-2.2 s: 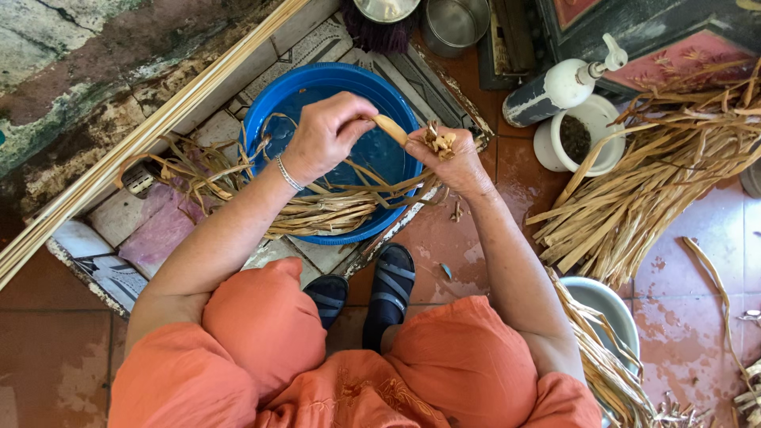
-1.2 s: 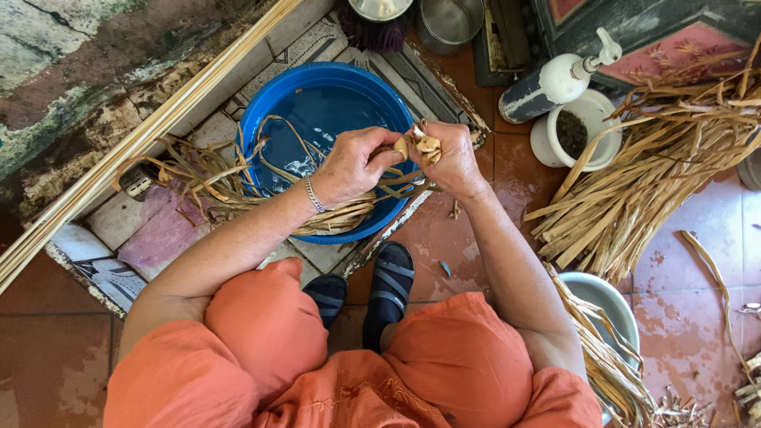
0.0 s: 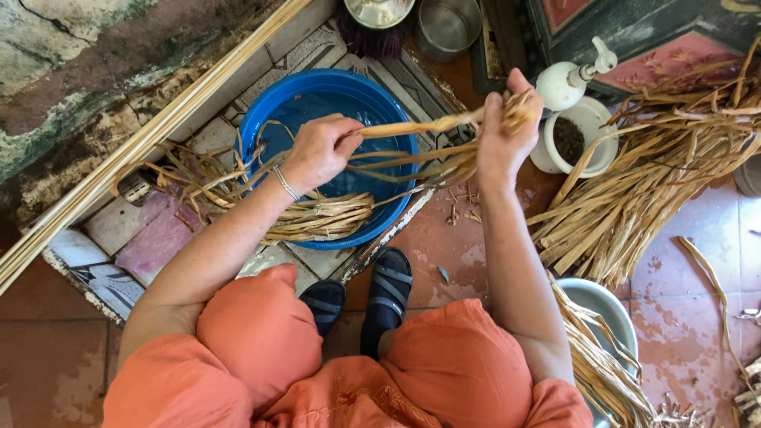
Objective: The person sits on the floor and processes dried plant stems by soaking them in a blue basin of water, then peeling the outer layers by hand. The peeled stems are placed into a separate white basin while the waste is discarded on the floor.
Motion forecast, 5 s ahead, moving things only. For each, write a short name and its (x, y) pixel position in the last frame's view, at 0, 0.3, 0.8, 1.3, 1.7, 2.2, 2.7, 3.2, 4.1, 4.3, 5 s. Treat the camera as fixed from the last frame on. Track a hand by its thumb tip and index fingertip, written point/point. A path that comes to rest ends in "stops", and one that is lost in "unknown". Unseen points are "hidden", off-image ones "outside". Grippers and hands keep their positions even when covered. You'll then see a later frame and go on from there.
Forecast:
bundle of dried plant stems: (476, 145) (428, 150) (436, 148) (430, 152) (417, 158) (408, 158) (441, 150) (458, 148) (460, 132) (459, 138) (508, 171)
single dried plant stem: (386, 130) (375, 136) (391, 154) (380, 143) (397, 151) (388, 146) (394, 139) (403, 142) (428, 147) (439, 158) (443, 210)
left hand: (361, 137)/(361, 131) (362, 140)/(368, 127) (375, 168)/(377, 166) (371, 141)/(367, 143) (389, 159)/(396, 143) (382, 147)/(385, 145) (377, 149)/(385, 134) (369, 159)/(370, 142) (430, 150)/(427, 170) (432, 164)/(430, 182) (420, 217)/(410, 232)
right hand: (489, 96)/(505, 76) (411, 147)/(408, 130) (415, 142)/(415, 141) (405, 150)/(406, 146) (402, 154)/(406, 149) (395, 147)/(400, 147) (456, 102)/(440, 98) (469, 100)/(469, 96) (490, 97)/(476, 100) (516, 107)/(503, 106) (594, 169)/(587, 163)

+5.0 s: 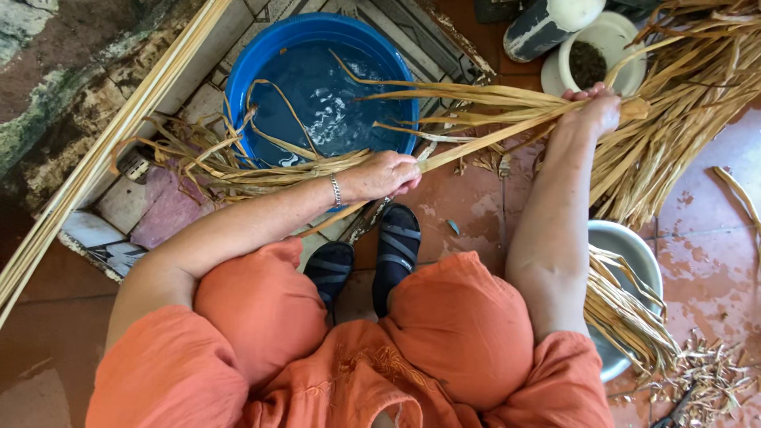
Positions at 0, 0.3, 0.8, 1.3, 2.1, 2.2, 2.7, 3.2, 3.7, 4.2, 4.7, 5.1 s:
bundle of dried plant stems: (514, 107) (537, 125) (561, 135) (521, 99) (450, 104) (440, 98) (449, 98) (428, 108) (431, 112) (435, 111) (421, 123) (421, 124)
single dried plant stem: (442, 159) (459, 169) (487, 178) hidden hidden hidden hidden hidden hidden hidden hidden hidden
single dried plant stem: hidden hidden hidden hidden (339, 116) (349, 89) (393, 89) (364, 82) (380, 114) (369, 105) (361, 98) (368, 120)
left hand: (416, 169)/(407, 186) (398, 189)/(385, 207) (363, 205)/(348, 222) (296, 136)/(304, 121) (316, 120)/(318, 118) (328, 106)/(330, 105) (377, 110)/(376, 99) (334, 79)/(345, 59) (366, 125)/(366, 128) (354, 106)/(352, 99) (364, 106)/(355, 98) (378, 125)/(373, 117)
right hand: (612, 93)/(603, 88) (638, 124)/(626, 119) (673, 145)/(665, 140) (605, 59)/(594, 57) (440, 71)/(442, 67) (418, 81)/(423, 67) (439, 62)/(439, 54) (407, 107)/(402, 92) (411, 101)/(410, 103) (405, 114)/(406, 110) (392, 124)/(393, 115) (394, 121)/(396, 113)

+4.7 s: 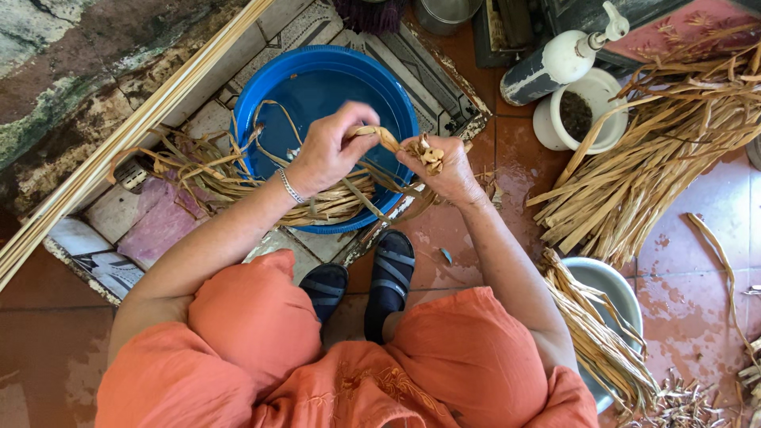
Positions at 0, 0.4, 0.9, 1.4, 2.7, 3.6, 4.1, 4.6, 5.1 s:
bundle of dried plant stems: (427, 158) (428, 160) (420, 160) (437, 144) (454, 127) (491, 145) (525, 164) (467, 141) (454, 128)
single dried plant stem: (373, 132) (378, 153) (388, 154) (389, 132) (426, 140) (431, 180) (458, 195) hidden hidden
left hand: (376, 140)/(369, 132) (388, 159)/(383, 150) (389, 155)/(386, 148) (381, 133)/(386, 127) (424, 149)/(423, 167) (406, 193)/(397, 210) (367, 215)/(355, 229) (318, 184)/(318, 168) (323, 191)/(321, 189)
right hand: (399, 158)/(401, 149) (402, 155)/(404, 148) (397, 158)/(399, 150) (414, 128)/(412, 112) (480, 90)/(466, 95) (572, 127)/(557, 122) (612, 159)/(610, 156) (499, 104)/(497, 103) (468, 97)/(464, 96)

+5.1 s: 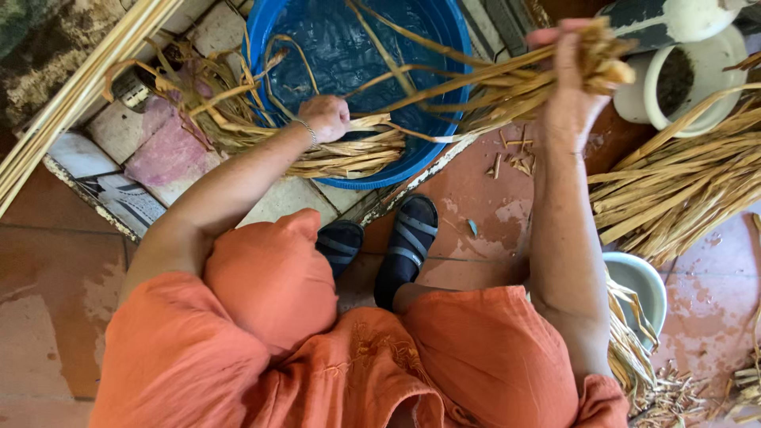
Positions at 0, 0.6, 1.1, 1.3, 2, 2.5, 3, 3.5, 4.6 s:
bundle of dried plant stems: (529, 78) (482, 96) (496, 95) (501, 92) (515, 96) (465, 103) (464, 113) (490, 103) (477, 113)
single dried plant stem: (359, 122) (444, 83) (472, 80) (482, 83) (458, 82) (417, 89) (403, 60) (414, 60) (444, 110)
left hand: (348, 124)/(345, 121) (437, 88)/(437, 83) (475, 80)/(470, 107) (476, 88)/(473, 114) (438, 95)/(435, 116) (416, 103)/(421, 76) (395, 57)/(395, 54) (416, 72)/(411, 55) (443, 116)/(443, 101)
right hand: (562, 37)/(557, 35) (473, 54)/(467, 45) (521, 37)/(499, 46) (547, 30)/(526, 42) (547, 29)/(537, 34) (448, 107)/(447, 81) (445, 105)/(450, 100) (457, 97)/(460, 88) (454, 106)/(458, 97)

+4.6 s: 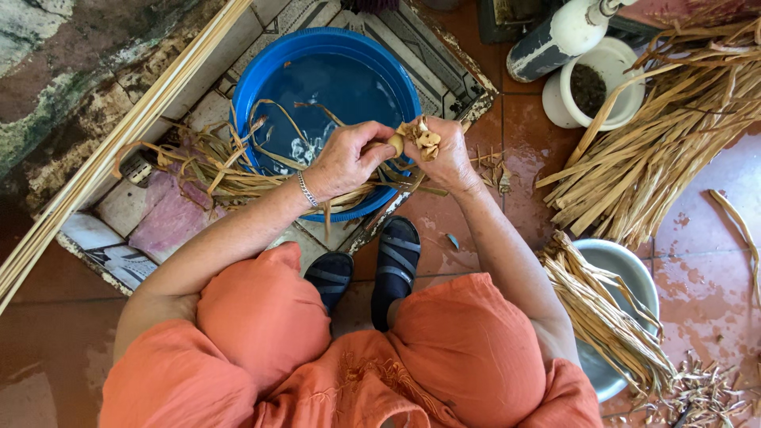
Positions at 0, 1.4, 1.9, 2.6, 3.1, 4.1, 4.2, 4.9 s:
bundle of dried plant stems: (422, 143) (468, 121) (438, 127) (459, 139) (512, 151) (392, 76) (376, 66) (381, 145)
single dried plant stem: (395, 144) (398, 126) (412, 132) (425, 168) (451, 184) hidden hidden hidden
left hand: (393, 148)/(391, 137) (375, 143)/(381, 130) (406, 137)/(405, 154) (412, 170)/(409, 188) (391, 202)/(383, 216) (338, 180)/(339, 173) (335, 193)/(334, 191) (304, 191)/(304, 194)
right hand: (403, 141)/(404, 133) (494, 71)/(489, 71) (461, 79)/(453, 86) (527, 98)/(517, 95) (608, 138)/(589, 136) unknown

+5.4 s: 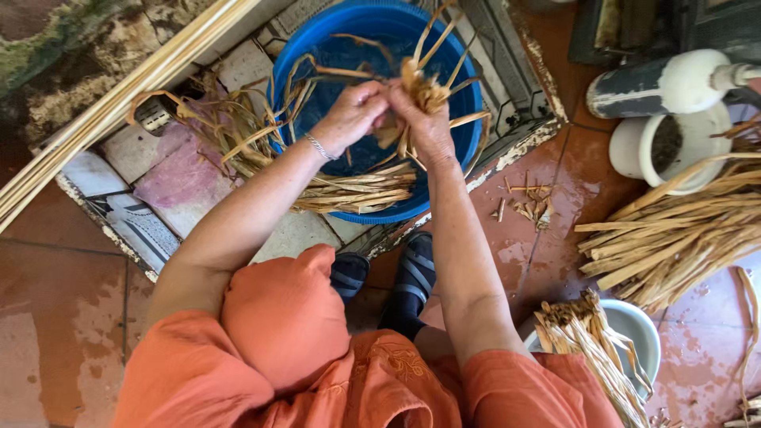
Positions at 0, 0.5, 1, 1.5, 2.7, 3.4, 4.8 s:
bundle of dried plant stems: (421, 95) (494, 88) (540, 56) (580, 62) (477, 85) (441, 17) (538, 113)
single dried plant stem: (347, 74) (452, 86) (455, 88) hidden hidden hidden hidden
left hand: (388, 96)/(391, 107) (434, 104)/(431, 124) (424, 116)/(418, 137) (352, 119)/(352, 99) (451, 71)/(452, 76) (421, 53)/(411, 47) (443, 85)/(439, 71)
right hand: (399, 89)/(397, 92) (537, 28)/(527, 33) outside (709, 14)/(698, 11) (462, 56)/(459, 48) (438, 47)/(447, 13) (504, 87)/(497, 93)

